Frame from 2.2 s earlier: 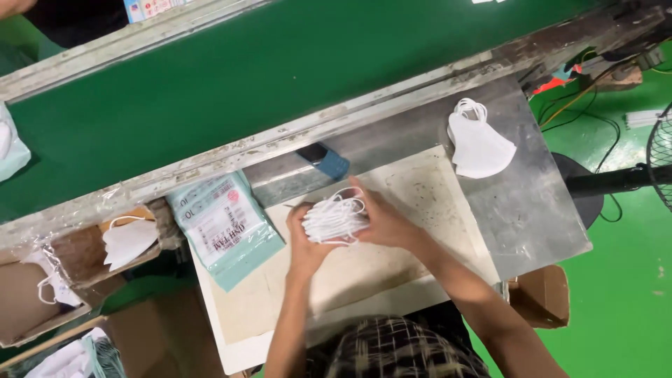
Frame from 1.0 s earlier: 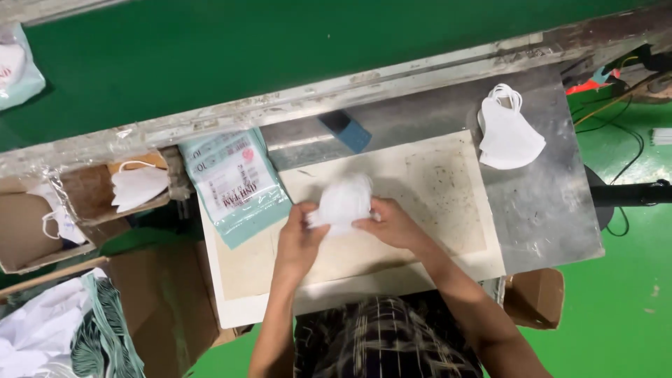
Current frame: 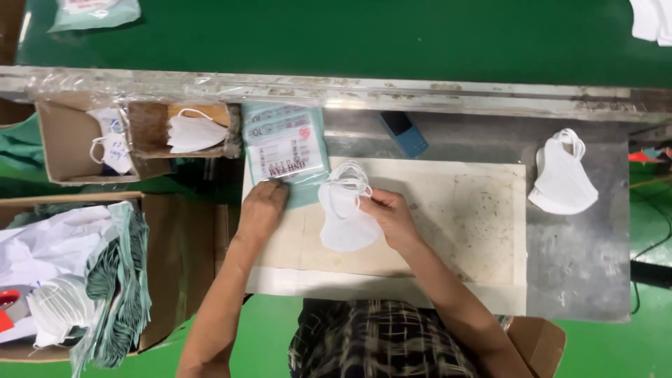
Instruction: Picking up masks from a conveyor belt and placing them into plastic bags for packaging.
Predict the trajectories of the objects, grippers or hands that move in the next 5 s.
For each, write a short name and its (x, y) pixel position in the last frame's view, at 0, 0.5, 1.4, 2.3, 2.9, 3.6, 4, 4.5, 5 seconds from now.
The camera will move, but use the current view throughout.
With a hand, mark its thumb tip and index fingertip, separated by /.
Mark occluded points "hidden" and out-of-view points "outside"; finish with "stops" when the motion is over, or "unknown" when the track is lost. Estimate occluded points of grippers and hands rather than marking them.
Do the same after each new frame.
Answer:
stack of white masks: (348, 217) (357, 229) (334, 212) (367, 230) (390, 229) (362, 107) (183, 13) stops
teal printed plastic bag: (288, 163) (334, 171) (325, 203) (365, 225) (386, 227) (349, 94) (170, 15) stops
left hand: (281, 197)/(283, 190) (331, 220)/(326, 216) (355, 218)/(352, 202) (342, 221)/(345, 207) (373, 228)/(371, 213) (297, 96)/(281, 79) outside outside (556, 323)/(596, 293)
right hand: (360, 201)/(354, 197) (365, 207)/(368, 192) (375, 215)/(372, 200) (403, 216)/(403, 209) (396, 230)/(397, 207) (454, 184)/(478, 154) (424, 197)/(433, 179) (421, 200)/(425, 187) (423, 197)/(429, 182)

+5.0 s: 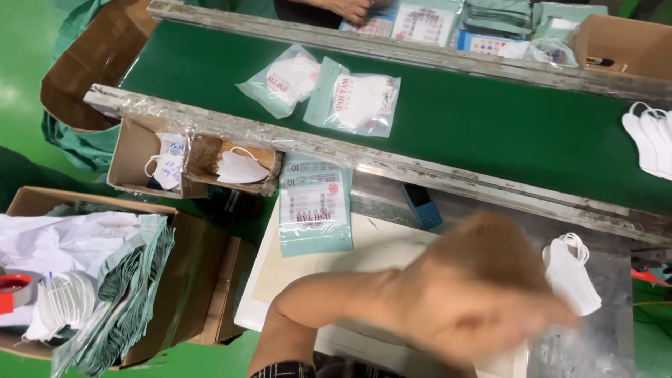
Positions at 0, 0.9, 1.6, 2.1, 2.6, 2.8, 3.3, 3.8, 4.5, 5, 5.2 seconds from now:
stack of white masks: (651, 139) (651, 139) (651, 139) outside (544, 226) (468, 240) (448, 256) (405, 249) (391, 252) (376, 244) (378, 244)
left hand: (528, 346)/(562, 330) (454, 144)/(451, 124) (460, 139)/(435, 110) (572, 114)/(542, 92) (423, 291)/(464, 195) (407, 285)/(412, 226) (411, 303)/(415, 240) (365, 279)/(377, 261) (356, 275)/(364, 240) (375, 274)/(374, 255) (327, 234)/(329, 227)
right hand: (433, 259)/(441, 246) (437, 253)/(440, 245) (492, 248)/(503, 239) (582, 148)/(590, 138) (470, 259)/(492, 216) (424, 280)/(453, 231) (413, 278)/(428, 233) (460, 260)/(448, 241) (384, 277)/(419, 232) (378, 270)/(374, 255) (383, 256)/(380, 249)

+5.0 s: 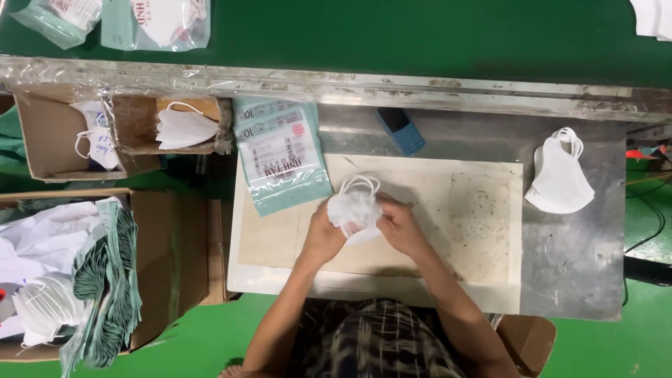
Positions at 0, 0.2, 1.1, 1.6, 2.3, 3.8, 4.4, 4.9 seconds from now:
stack of white masks: (355, 212) (357, 210) (326, 212) (360, 218) (337, 198) (339, 276) (371, 232) outside
teal printed plastic bag: (282, 166) (282, 166) (291, 160) (326, 162) (268, 198) (344, 264) (375, 212) outside
left hand: (362, 224)/(357, 205) (302, 194)/(303, 185) (297, 208)/(297, 205) (336, 230)/(327, 222) (328, 212)/(314, 186) (343, 240)/(342, 230) (346, 172)/(340, 173) (248, 83)/(201, 64)
right hand: (365, 219)/(358, 205) (368, 203)/(363, 195) (345, 197)/(336, 193) (375, 200)/(368, 192) (385, 204)/(388, 164) (394, 225)/(393, 209) (423, 200)/(434, 171) (435, 183)/(445, 165)

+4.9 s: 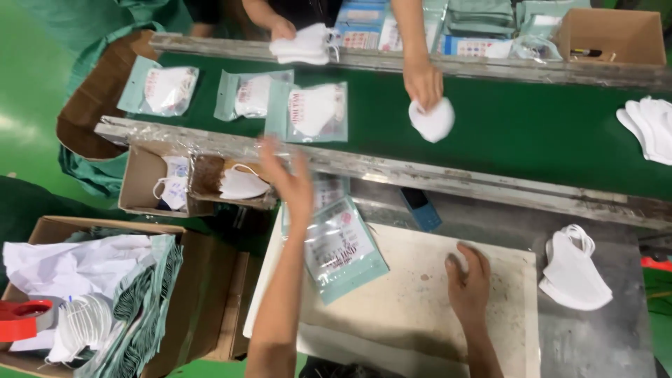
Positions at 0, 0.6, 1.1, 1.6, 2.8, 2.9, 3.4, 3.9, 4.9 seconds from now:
stack of white masks: (649, 128) (649, 128) (649, 128) (649, 128) (594, 114) (594, 105) (545, 177) (512, 285) (474, 279)
single white mask: hidden hidden hidden hidden hidden hidden (540, 237) (575, 275) (575, 275)
left hand: (303, 153)/(273, 137) (489, 334)/(469, 322) (484, 330)/(472, 321) (475, 330)/(463, 322) (525, 124)/(481, 103) (537, 128)/(502, 109) (454, 191)/(453, 163) (421, 317)/(447, 250) (407, 302)/(407, 290)
right hand: (449, 260)/(459, 245) (457, 313)/(464, 302) unknown

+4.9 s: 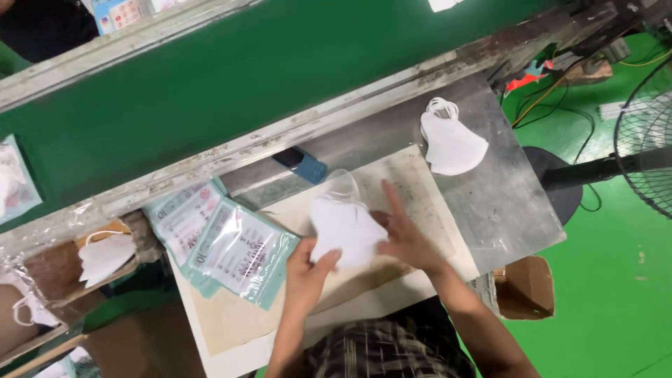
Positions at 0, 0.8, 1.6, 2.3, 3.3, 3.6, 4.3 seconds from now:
stack of white masks: (344, 228) (340, 267) (308, 243) (285, 276) (251, 274) (252, 252) (217, 336)
teal printed plastic bag: (244, 252) (244, 252) (244, 252) (227, 244) (240, 245) (221, 251) (263, 305)
left hand: (336, 255)/(331, 243) (325, 269)/(317, 248) (333, 251)/(319, 235) (270, 273)/(268, 269) (302, 266)/(289, 248) (293, 259)/(280, 241) (302, 292)/(288, 267)
right hand: (374, 242)/(383, 184) (361, 246)/(353, 209) (344, 246)/(338, 227) (321, 243)/(314, 235) (327, 233)/(318, 214) (330, 245)/(319, 228) (335, 268)/(330, 263)

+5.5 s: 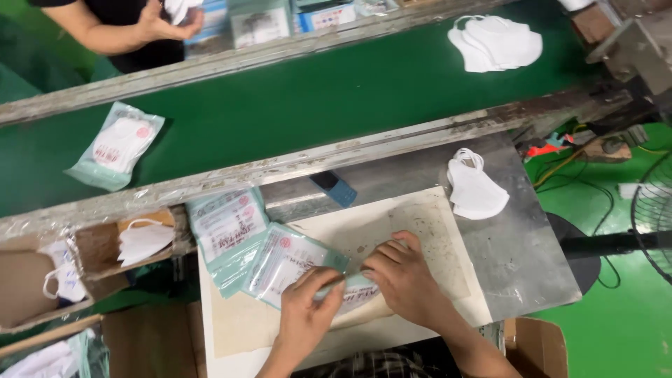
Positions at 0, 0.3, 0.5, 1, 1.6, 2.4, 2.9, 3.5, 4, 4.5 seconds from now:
stack of white masks: (355, 291) (372, 279) (351, 282) (118, 113) stops
teal printed plastic bag: (352, 287) (365, 277) (351, 278) (121, 118) stops
teal printed plastic bag: (292, 269) (292, 269) (292, 269) (291, 279) (225, 244) (230, 237) stops
stack of white masks: (496, 44) (496, 44) (496, 44) (496, 44) (496, 44) (496, 44) (400, 63) (366, 205) (341, 258) (289, 335)
left hand: (340, 285)/(337, 275) (354, 291)/(343, 260) (331, 267)/(332, 259) (271, 253)/(260, 243) (254, 276)/(255, 262) (397, 232)/(397, 221) (364, 60)/(335, 64) (347, 224)/(350, 176) (350, 271)/(325, 230) (313, 274)/(308, 264)
right hand: (366, 276)/(366, 271) (363, 281)/(364, 270) (369, 266)/(369, 251) (368, 232)/(370, 217) (367, 237)/(366, 227) (389, 231)/(390, 222) (449, 72)/(452, 56) (386, 195)/(392, 147) (346, 258)/(355, 203) (381, 224)/(373, 203)

